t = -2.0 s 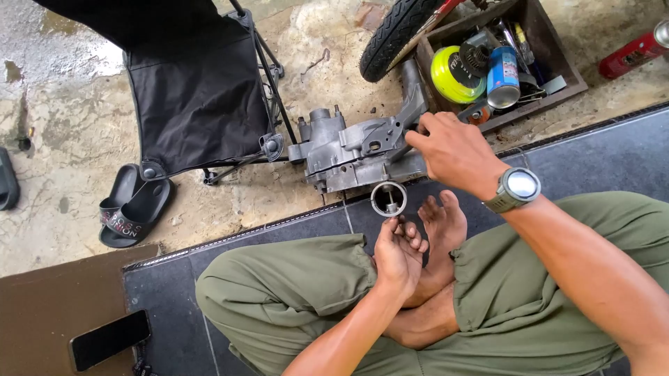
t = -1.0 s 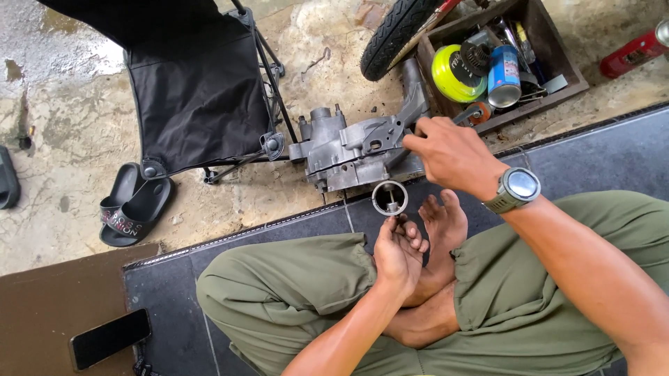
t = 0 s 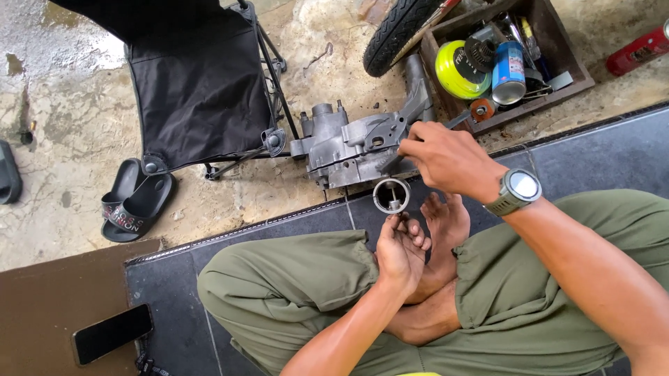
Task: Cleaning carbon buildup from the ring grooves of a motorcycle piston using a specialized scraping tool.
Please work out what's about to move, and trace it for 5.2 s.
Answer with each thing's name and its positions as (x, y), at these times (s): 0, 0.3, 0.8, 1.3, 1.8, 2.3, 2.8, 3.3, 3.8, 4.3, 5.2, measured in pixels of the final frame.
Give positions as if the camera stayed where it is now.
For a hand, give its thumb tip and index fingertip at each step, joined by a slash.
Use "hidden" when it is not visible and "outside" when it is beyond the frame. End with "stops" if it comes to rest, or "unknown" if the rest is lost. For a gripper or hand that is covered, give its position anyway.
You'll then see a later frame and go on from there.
black-handled cleaning brush: (424, 141) (432, 136) (425, 140) (442, 132) (439, 141) (438, 150) (445, 151) (470, 144) (473, 140) (421, 146) (442, 132)
right hand: (409, 152)/(407, 154) (413, 147)/(412, 150) (412, 149)/(407, 151) (426, 141)/(422, 142) (424, 147)/(417, 151) (424, 154)/(416, 152) (431, 150)/(424, 150) (446, 150)/(442, 151) (451, 146)/(446, 144) (403, 156)/(398, 153) (425, 144)/(418, 136)

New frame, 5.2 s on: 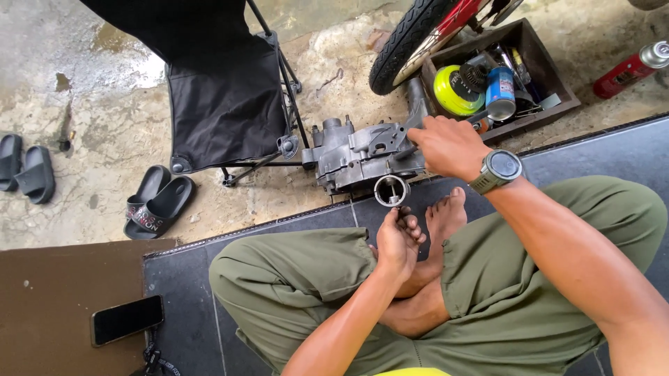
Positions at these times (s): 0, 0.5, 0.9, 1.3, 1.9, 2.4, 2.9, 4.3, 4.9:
black-handled cleaning brush: (439, 137) (419, 143) (427, 144) (418, 150) (419, 142) (426, 143) (438, 145) (423, 152) (421, 153)
left hand: (394, 212)/(407, 212) (392, 209)/(405, 208) (394, 206)/(405, 205) (401, 206)/(398, 201) (354, 226)/(358, 213) (406, 216)/(399, 211) (399, 212)/(402, 215) (397, 213)/(401, 217) (387, 213)/(401, 216)
right hand: (423, 148)/(418, 141) (401, 155)/(397, 149) (410, 149)/(408, 144) (404, 155)/(403, 148) (406, 147)/(402, 138) (409, 154)/(403, 147) (414, 156)/(412, 153) (405, 162)/(406, 163) (400, 163)/(401, 167)

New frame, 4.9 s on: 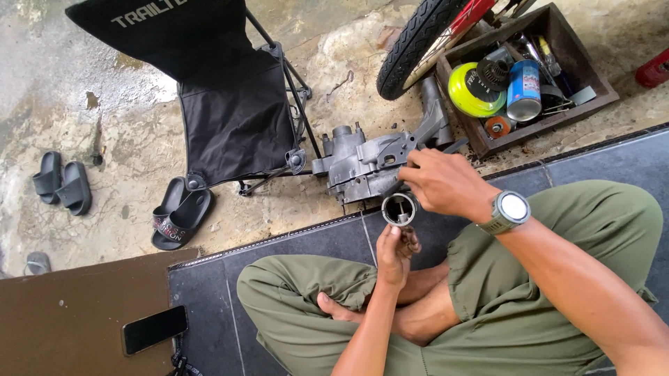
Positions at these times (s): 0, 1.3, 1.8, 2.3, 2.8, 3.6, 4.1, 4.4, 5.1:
black-handled cleaning brush: (426, 167) (426, 200) (426, 249) (420, 248) stops
left hand: (395, 227)/(410, 229) (383, 210)/(387, 200) (384, 210)/(388, 200) (385, 210)/(390, 199) (385, 210)/(389, 199) (384, 211)/(386, 201) (377, 212)/(386, 202) stops
right hand: (404, 178)/(406, 182) (416, 208)/(408, 205) (414, 236)/(405, 240) (410, 227)/(412, 243) (405, 229)/(408, 232) (407, 228)/(410, 233) (409, 226)/(410, 234) (405, 230)/(407, 235) (404, 229)/(408, 234)

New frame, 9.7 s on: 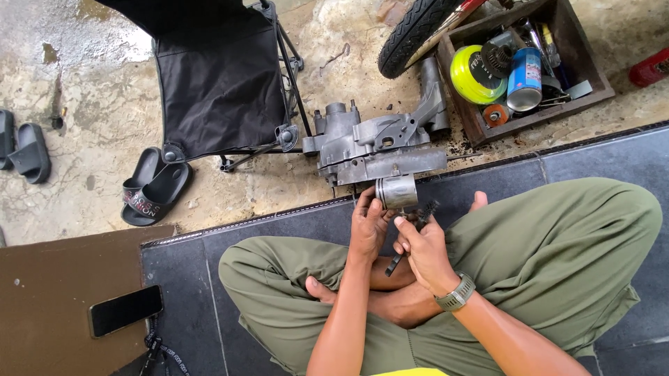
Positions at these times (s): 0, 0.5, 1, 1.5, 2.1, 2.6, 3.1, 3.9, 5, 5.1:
right hand: (396, 217)/(405, 219) (394, 217)/(404, 220) (394, 217)/(403, 221) (397, 220)/(404, 223) (400, 221)/(401, 225) (401, 223)/(391, 222) (399, 228)/(388, 225) (399, 220)/(402, 224) stops

